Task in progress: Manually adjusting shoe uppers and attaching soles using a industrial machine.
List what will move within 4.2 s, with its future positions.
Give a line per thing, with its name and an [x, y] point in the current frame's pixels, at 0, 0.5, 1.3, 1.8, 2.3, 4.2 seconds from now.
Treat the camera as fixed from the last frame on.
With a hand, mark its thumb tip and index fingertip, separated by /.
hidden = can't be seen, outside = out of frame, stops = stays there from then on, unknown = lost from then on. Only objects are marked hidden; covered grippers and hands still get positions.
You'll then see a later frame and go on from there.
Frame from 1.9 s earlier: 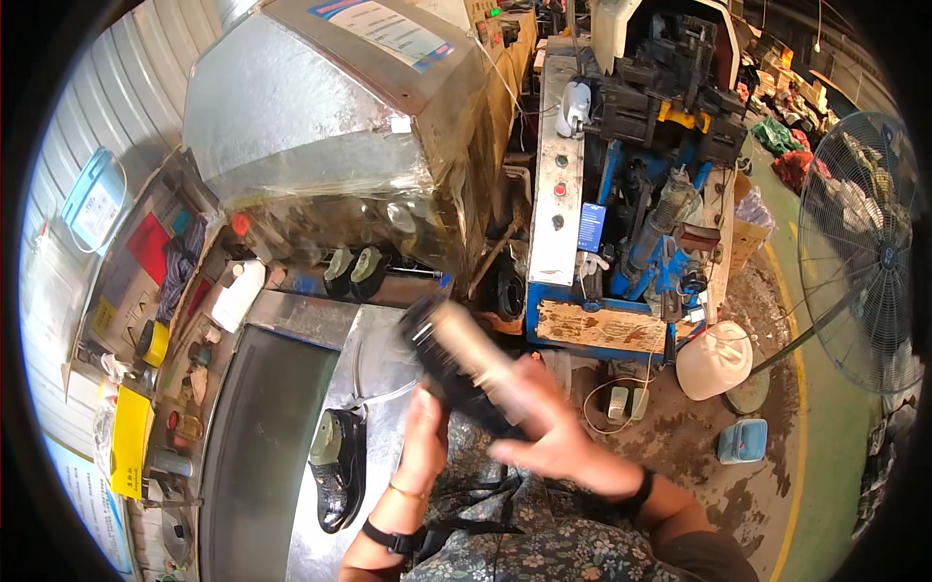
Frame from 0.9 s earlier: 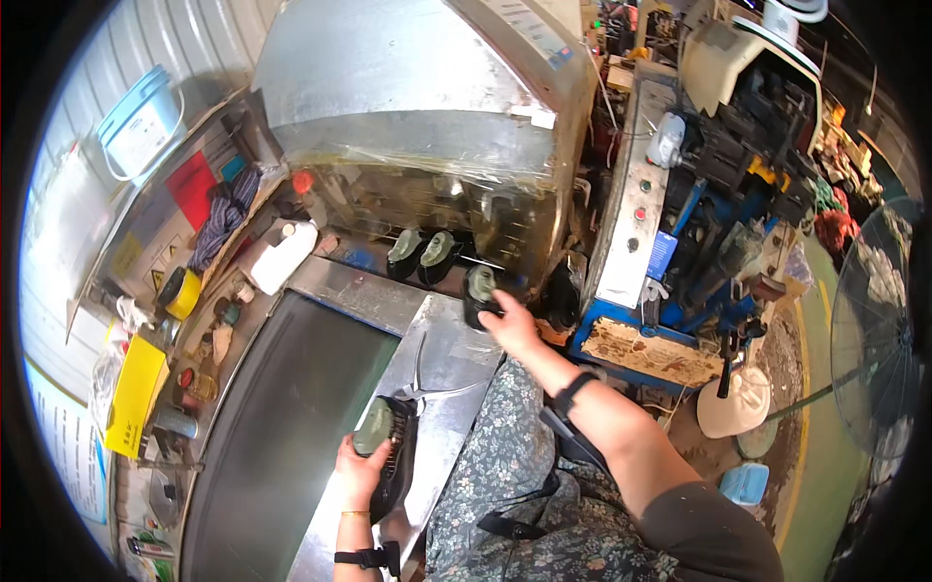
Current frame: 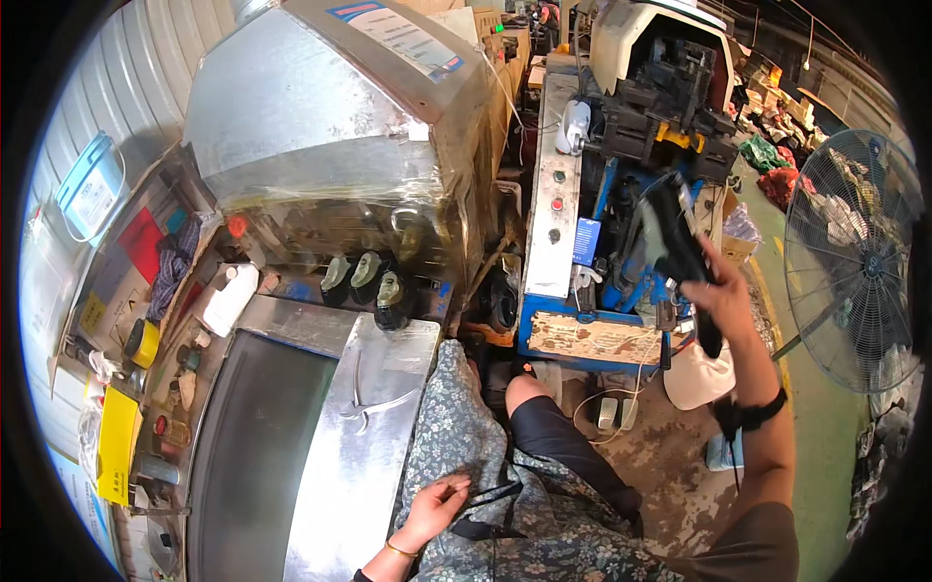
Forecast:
black shoe on green last: [679, 247] [701, 193] [691, 196] hidden hidden [696, 212]
left hand: [468, 493]/[468, 481] [468, 484]/[470, 477] [469, 481]/[472, 474] [339, 536]/[329, 534] [300, 573]/[281, 569] [438, 394]/[442, 384]
right hand: [686, 290]/[696, 239] [698, 211]/[698, 177] [676, 218]/[683, 179] unknown

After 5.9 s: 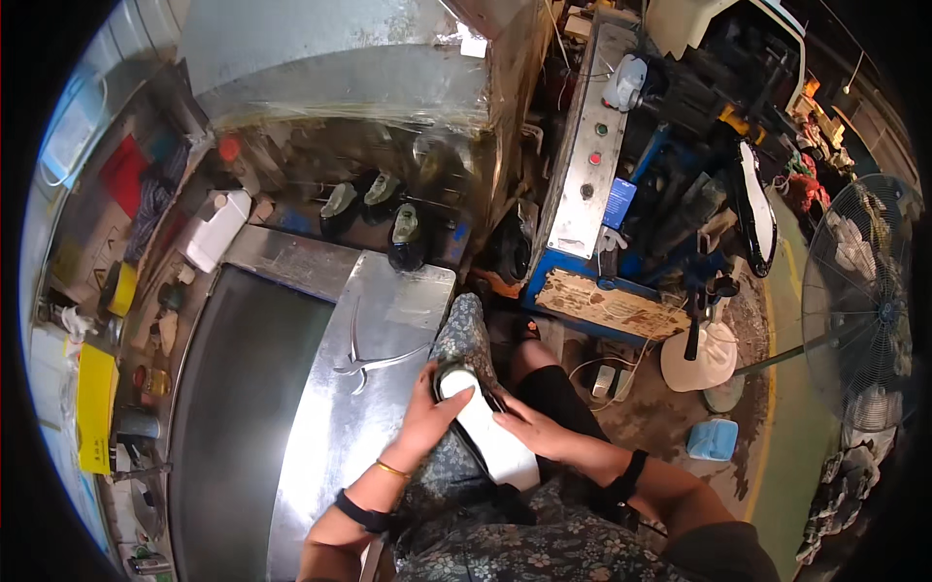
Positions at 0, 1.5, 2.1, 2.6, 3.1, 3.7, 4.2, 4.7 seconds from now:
black shoe on green last: [754, 207] [754, 207] [754, 207] [750, 198] [518, 369] [462, 487] [366, 341] [419, 250]
black shoe on green last: [486, 429] [456, 444] [434, 446] [347, 425] [356, 442] [338, 419] [326, 408] [347, 391]
left hand: [473, 395]/[445, 364] [438, 336]/[441, 348] [447, 464]/[422, 425] [398, 480]/[345, 449] [399, 381]/[440, 362] [361, 469]/[354, 463] [364, 450]/[320, 429] [372, 415]/[327, 390]
right hand: [490, 411]/[491, 393] [463, 326]/[464, 328] [422, 360]/[400, 356] [735, 212]/[756, 183] [534, 453]/[565, 373] [508, 478]/[475, 443] [437, 311]/[395, 292] [405, 267]/[424, 227]

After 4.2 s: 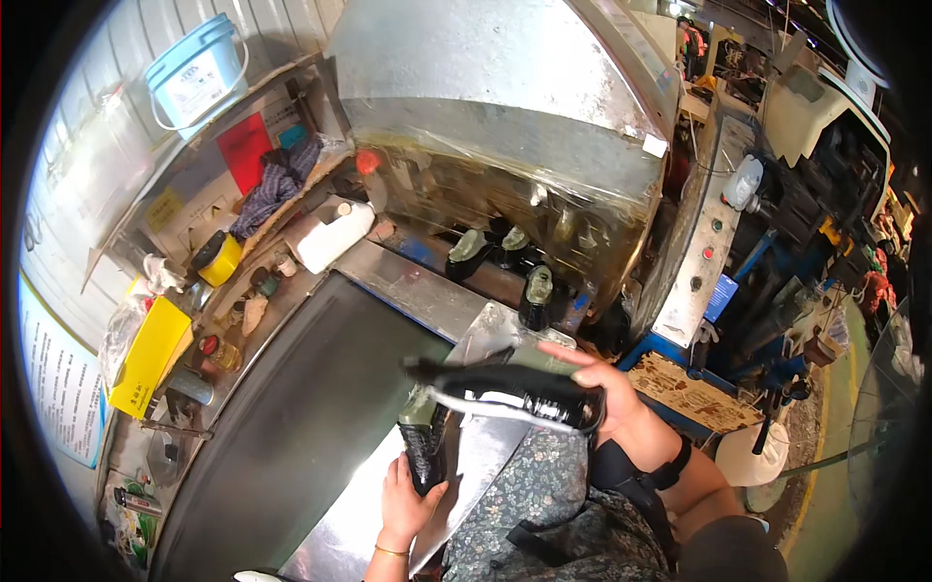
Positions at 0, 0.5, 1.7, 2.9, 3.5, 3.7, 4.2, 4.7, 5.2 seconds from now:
black shoe on green last: [510, 393] [544, 314] [516, 267] stops
black shoe on green last: [422, 439] [446, 428] [842, 300] [841, 301] [843, 297] [840, 295] [828, 300] [828, 280] [835, 269]
left hand: [445, 485]/[403, 455] [460, 454]/[421, 421] [522, 503]/[518, 486] [552, 510]/[560, 493] [555, 504]/[561, 491] [553, 506]/[560, 494] [553, 507]/[560, 494] [548, 398]/[548, 382] [554, 370]/[556, 337]
right hand: [581, 379]/[537, 352] [528, 325]/[552, 291] [830, 319]/[849, 286] [836, 324]/[843, 290] [841, 314]/[847, 288] [836, 317]/[846, 279] [813, 322]/[832, 292] [819, 292]/[832, 264] [830, 279]/[842, 251]

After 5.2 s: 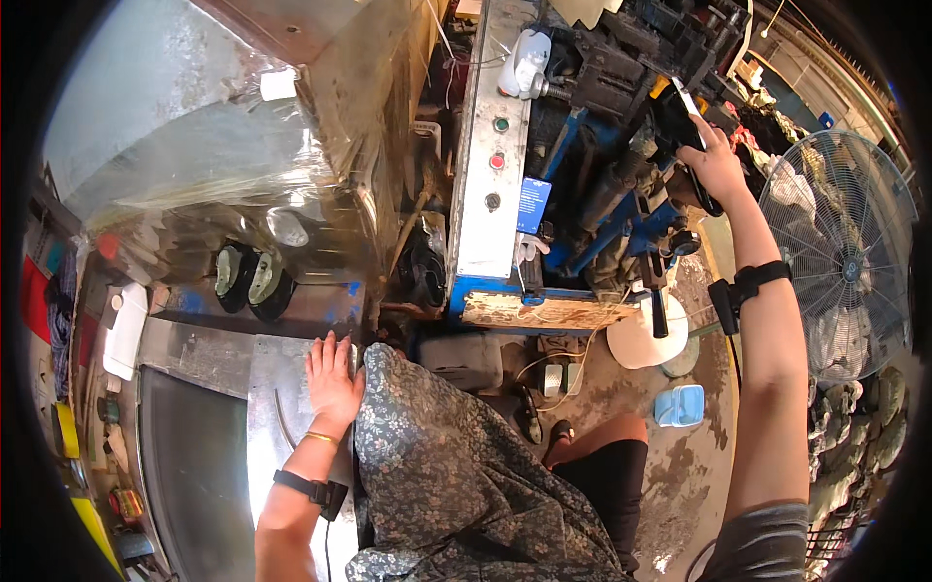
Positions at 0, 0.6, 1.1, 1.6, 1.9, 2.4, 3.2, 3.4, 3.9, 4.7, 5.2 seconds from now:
black shoe on green last: [687, 138] [686, 140] [686, 128] [685, 123] [683, 124] [683, 138] [432, 479] [502, 538] [361, 306] hidden hidden
left hand: [361, 373]/[345, 338] [356, 370]/[342, 339] [359, 368]/[343, 338] [360, 367]/[344, 337] [360, 366]/[344, 337] [362, 361]/[344, 332] [366, 461]/[412, 434] [489, 553]/[465, 515] [327, 448]/[317, 432] [345, 405]/[320, 372] [337, 418]/[302, 381]
right hand: [682, 152]/[693, 114] [680, 148]/[693, 113] [676, 139]/[687, 106] [679, 135]/[687, 102] [681, 136]/[689, 103] [673, 160]/[688, 125] [526, 514]/[510, 427] [519, 527]/[483, 506] [372, 324]/[376, 294] [466, 415]/[477, 404] [453, 409]/[452, 407]

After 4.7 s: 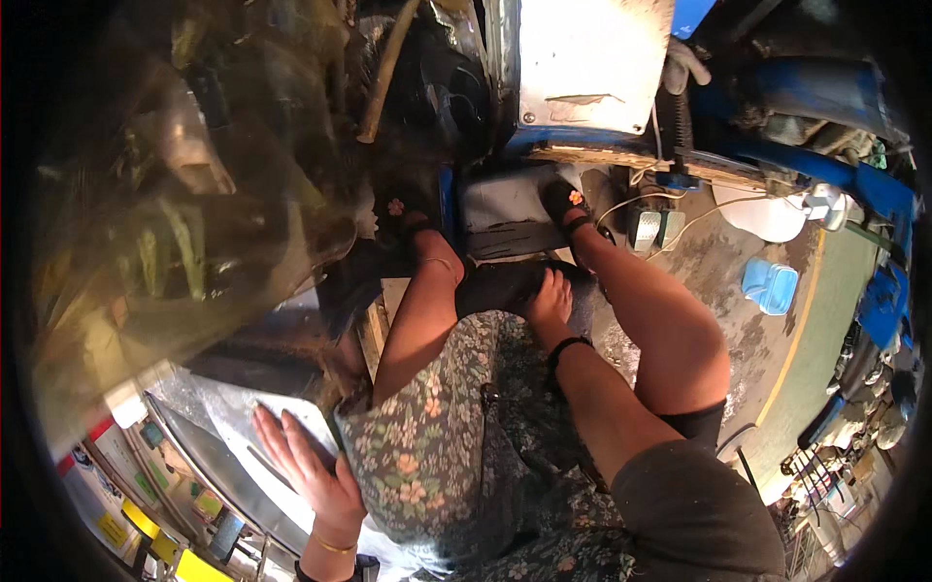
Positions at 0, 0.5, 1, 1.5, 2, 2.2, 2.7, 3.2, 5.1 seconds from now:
glossy black shoe with gold ornament: [604, 253] [604, 253] [604, 253] hidden hidden hidden [623, 287] [682, 288] outside
left hand: [337, 453]/[283, 412] [332, 483]/[266, 433] [438, 270]/[428, 269] [450, 264]/[441, 248] [449, 264]/[436, 246] [449, 262]/[436, 243] [388, 355]/[354, 310] [325, 425]/[269, 400] outside
right hand: [533, 290]/[548, 272] [515, 287]/[514, 280] [635, 255]/[633, 247] [606, 262]/[606, 240] [606, 261]/[607, 239] [605, 261]/[607, 239] [619, 299]/[633, 282] [683, 312]/[709, 289] outside

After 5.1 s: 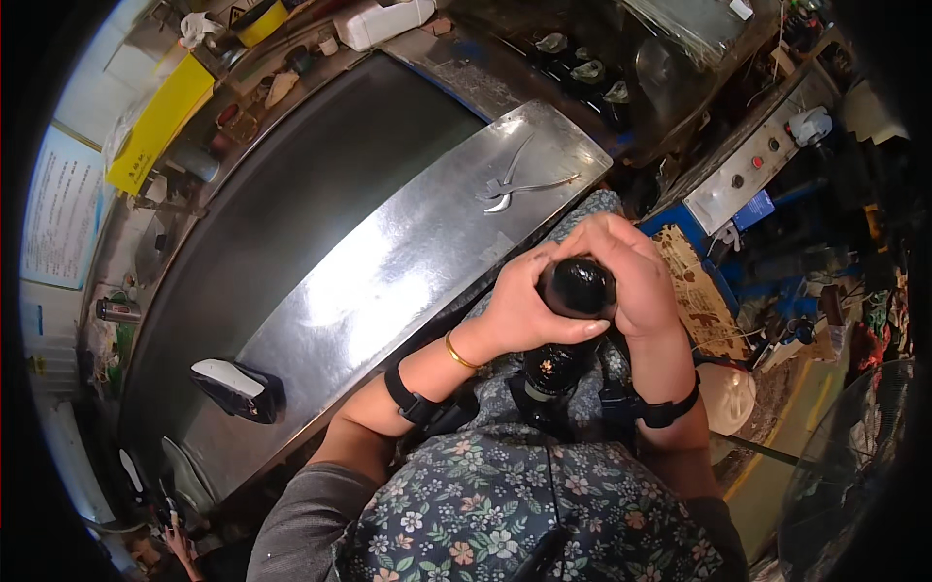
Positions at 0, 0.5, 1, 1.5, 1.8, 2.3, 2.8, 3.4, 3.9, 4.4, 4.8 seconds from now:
black shoe with white insole: [237, 390] [237, 390] [237, 390] [237, 390] [245, 379] [419, 300] [578, 349] [632, 372] [605, 282] [579, 328] [580, 318]
glossy black shoe with gold ornament: [568, 320] [496, 278] [531, 197] [607, 90] [607, 90] hidden hidden hidden hidden hidden hidden
left hand: [600, 335]/[588, 273] [450, 219]/[464, 230] [427, 278]/[433, 270] [241, 418]/[225, 436] [263, 381]/[261, 388] [402, 240]/[418, 241] [621, 257]/[621, 228] [656, 349]/[657, 332] [616, 309]/[592, 233] [575, 271]/[568, 242] [574, 269]/[565, 239]
right hand: [595, 223]/[578, 251] [545, 353]/[561, 286] [598, 212]/[572, 209] [511, 166]/[501, 160] [569, 293]/[562, 285] [469, 304]/[455, 202] [596, 331]/[609, 290] [635, 417]/[650, 385] [621, 295]/[612, 264] [604, 281]/[598, 287] [583, 291]/[590, 282]

